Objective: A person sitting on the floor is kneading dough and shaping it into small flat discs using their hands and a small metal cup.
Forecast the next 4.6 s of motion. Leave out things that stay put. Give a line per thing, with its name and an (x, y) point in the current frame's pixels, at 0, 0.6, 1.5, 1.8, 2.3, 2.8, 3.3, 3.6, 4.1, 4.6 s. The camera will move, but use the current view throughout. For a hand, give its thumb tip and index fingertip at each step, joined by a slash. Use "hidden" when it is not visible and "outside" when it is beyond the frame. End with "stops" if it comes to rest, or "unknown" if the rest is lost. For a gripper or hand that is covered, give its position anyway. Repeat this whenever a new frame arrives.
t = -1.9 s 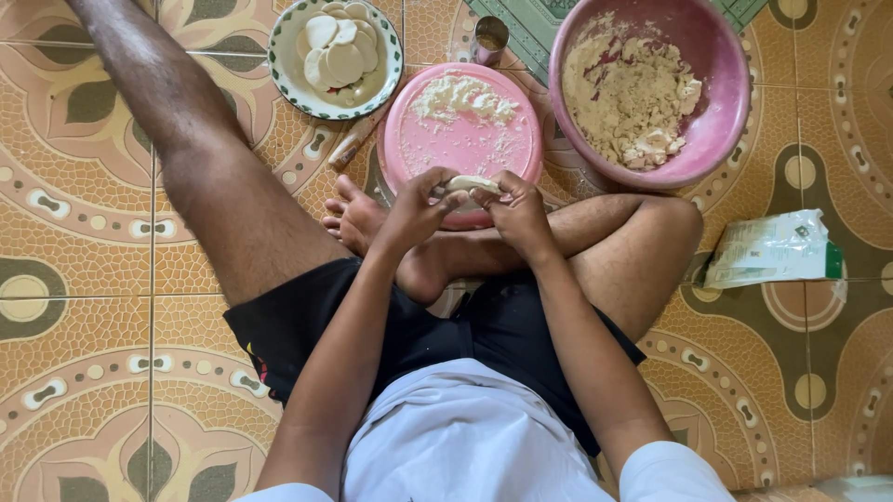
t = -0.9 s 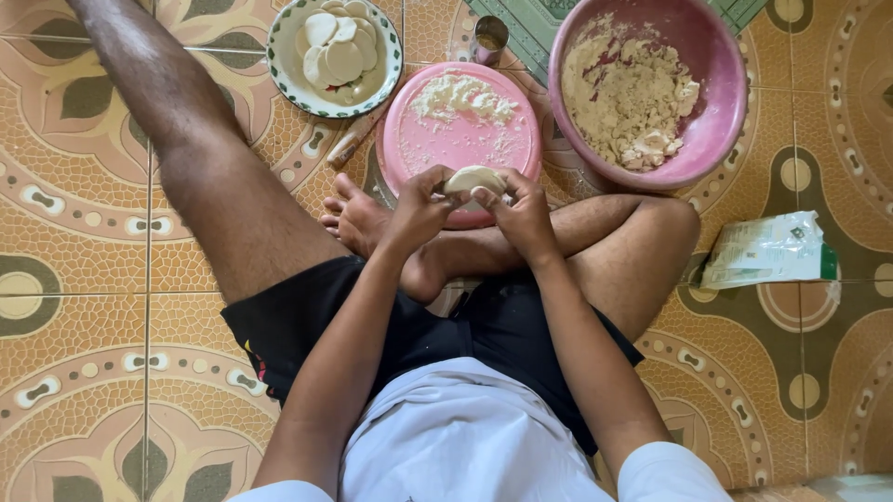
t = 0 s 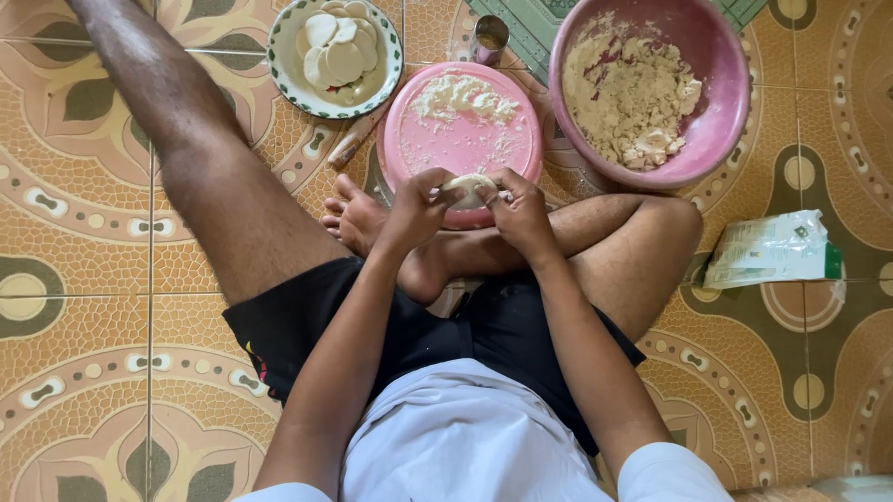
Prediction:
left hand: (465, 196)/(463, 191) (466, 197)/(463, 189) (467, 197)/(466, 186) (466, 193)/(462, 185) (469, 201)/(466, 192) (475, 213)/(473, 184) (464, 218)/(464, 199) (465, 219)/(469, 199) (471, 217)/(471, 189) (465, 197)/(460, 185)

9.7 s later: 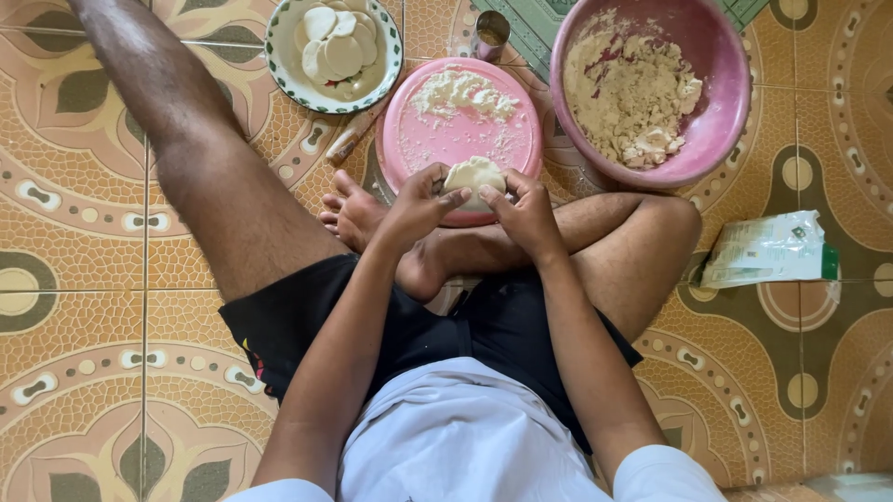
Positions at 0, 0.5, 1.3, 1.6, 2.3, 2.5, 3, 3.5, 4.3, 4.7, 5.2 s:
white dough disc: (474, 183) (461, 182) (461, 189) (464, 187) (465, 191) (470, 184) (443, 177) (454, 161) (439, 135) (441, 143) (464, 134)
left hand: (471, 196)/(464, 185) (458, 181)/(454, 168) (468, 193)/(461, 179) (466, 192)/(463, 175) (458, 183)/(457, 166) (438, 161)/(450, 162) (391, 145)/(453, 143) (409, 127)/(453, 129) (395, 112)/(434, 107) (395, 124)/(434, 117) (403, 104)/(466, 96)
right hand: (478, 188)/(484, 196) (467, 200)/(475, 201) (476, 192)/(478, 198) (476, 185)/(479, 191) (479, 183)/(483, 179) (483, 182)/(483, 174) (494, 149)/(502, 135) (511, 142)/(507, 146) (473, 105)/(492, 85) (476, 99)/(486, 99) (464, 80)/(476, 95)

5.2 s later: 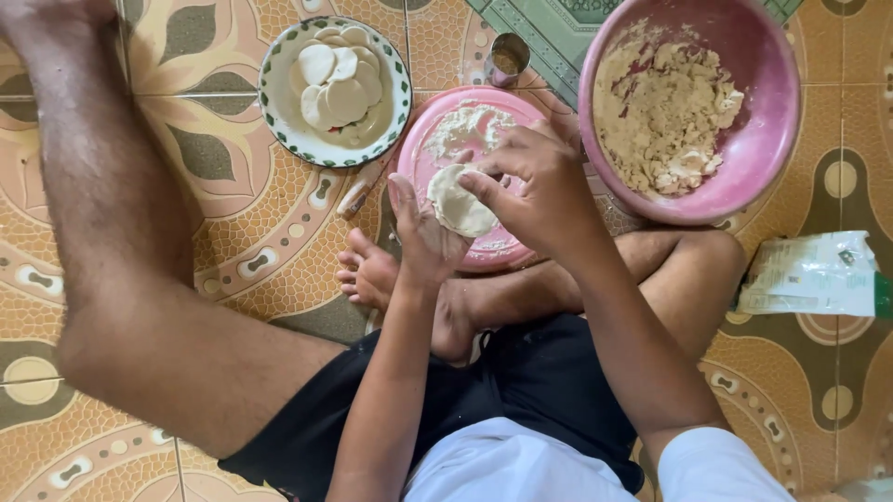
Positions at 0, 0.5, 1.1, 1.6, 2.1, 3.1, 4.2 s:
white dough disc: (463, 199) (463, 192) (499, 181) (500, 185) (526, 187) (509, 191) (503, 191)
left hand: (388, 175)/(462, 150) (370, 174)/(458, 134) (404, 162)/(486, 126) (411, 164)/(495, 135) (516, 198)/(516, 162) (435, 156)/(515, 145) (424, 170)/(501, 139)
right hand: (459, 173)/(474, 188) (481, 191)/(496, 203) (476, 222)/(499, 151) (497, 260)/(506, 196) (512, 214)/(528, 149) (489, 268)/(499, 195) (487, 268)/(493, 192)

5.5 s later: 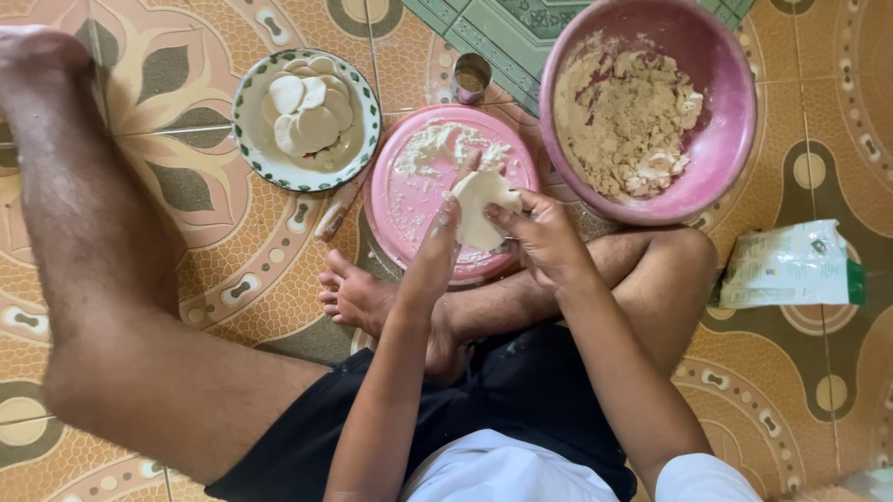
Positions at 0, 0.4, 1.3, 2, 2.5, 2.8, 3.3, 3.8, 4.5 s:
white dough disc: (484, 209) (495, 175) (390, 202) (411, 200) (447, 206) (447, 206) (449, 205) (444, 204) (439, 209)
left hand: (447, 191)/(474, 152) (396, 181)/(445, 152) (327, 192)/(372, 170) (342, 187)/(398, 167) (370, 183)/(443, 164) (353, 188)/(438, 159) (342, 193)/(434, 159) (428, 230)/(395, 179) (357, 191)/(440, 179)
right hand: (485, 207)/(490, 199) (495, 187)/(503, 176) (436, 172)/(457, 145) (445, 157)/(451, 155) (439, 187)/(462, 193) (462, 214)/(476, 212) (468, 208)/(478, 190) (426, 252)/(443, 169) (433, 239)/(446, 165)

